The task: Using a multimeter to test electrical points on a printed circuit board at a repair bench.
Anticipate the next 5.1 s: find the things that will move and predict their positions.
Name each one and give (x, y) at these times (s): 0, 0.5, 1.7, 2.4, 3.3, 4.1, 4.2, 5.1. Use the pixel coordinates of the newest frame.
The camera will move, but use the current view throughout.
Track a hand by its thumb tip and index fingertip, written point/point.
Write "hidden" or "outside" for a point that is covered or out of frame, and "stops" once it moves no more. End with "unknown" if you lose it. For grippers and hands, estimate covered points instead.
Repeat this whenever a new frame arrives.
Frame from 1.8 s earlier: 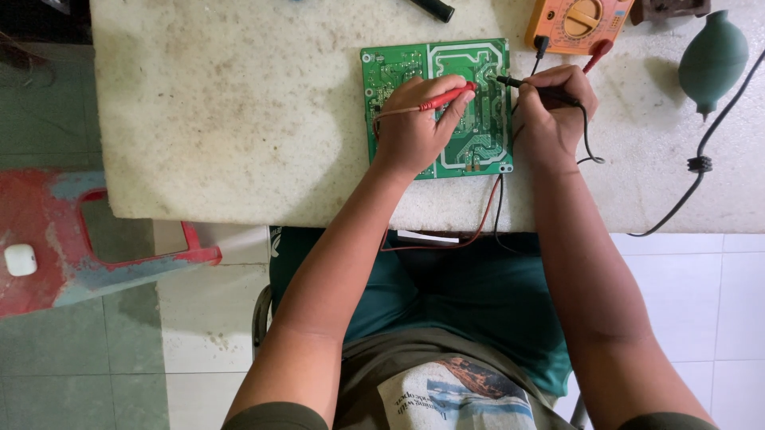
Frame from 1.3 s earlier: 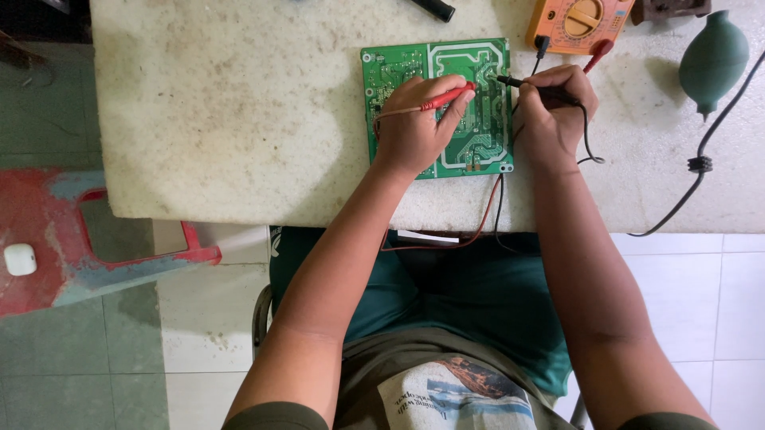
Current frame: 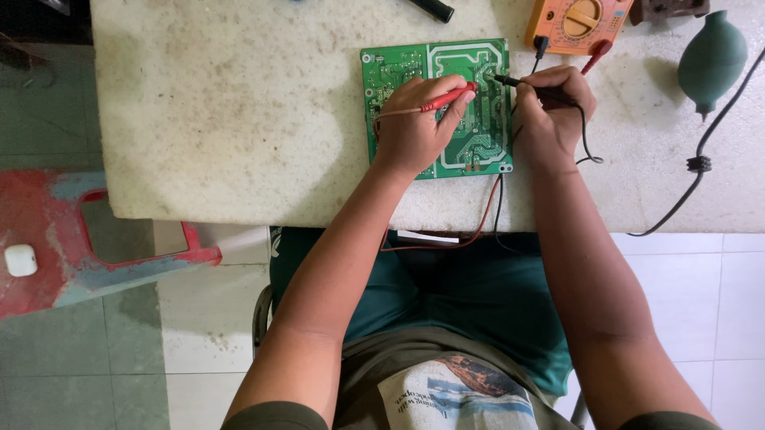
red multimeter probe: (447, 97) (447, 98) (288, 62) (282, 94) stops
black multimeter probe: (531, 87) (528, 85) (546, 81) (549, 81) (548, 83) (545, 83) (546, 83) (549, 78)
left hand: (470, 93)/(465, 91) (470, 93)/(465, 92) (303, 59)/(304, 73) (475, 191)/(471, 159) (668, 395)/(634, 354) (654, 426)/(666, 372) outside/(704, 417) (707, 380)/(751, 384)
right hand: (528, 88)/(529, 89) (522, 85)/(525, 85) (539, 83)/(545, 84) (544, 80)/(549, 83) (542, 82)/(546, 84) (540, 82)/(544, 85) (541, 82)/(545, 83) (543, 75)/(548, 79)

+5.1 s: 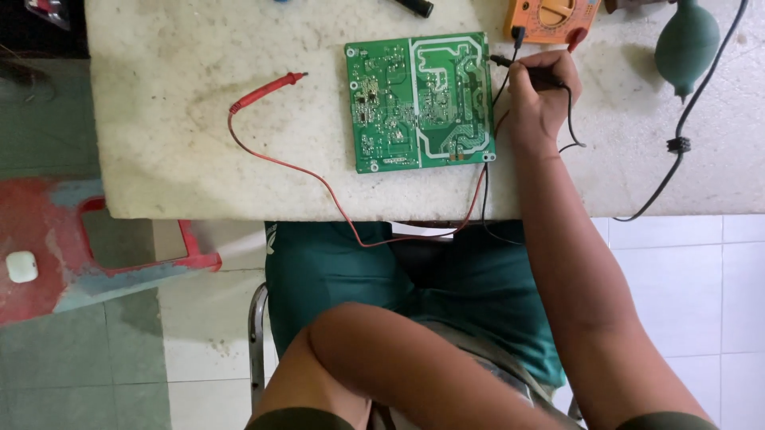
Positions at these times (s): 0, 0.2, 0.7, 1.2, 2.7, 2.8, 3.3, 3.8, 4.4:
red multimeter probe: (267, 90) (267, 90) (267, 90) (267, 90) (317, 119) stops
black multimeter probe: (526, 69) (520, 74) (527, 72) (527, 71) (460, 104) (463, 102) (446, 109) (449, 114) (447, 116)
left hand: (684, 351)/(727, 354) (655, 290)/(682, 283) (483, 165)/(480, 167) (273, 99)/(256, 92) (348, 119)/(340, 116) stops
right hand: (520, 66)/(524, 70) (517, 71)/(520, 75) (522, 68)/(526, 67) (520, 67)/(525, 65) (436, 109)/(446, 107) (439, 107)/(450, 106) (425, 113)/(435, 111) (429, 117)/(442, 116) (427, 122)/(438, 118)

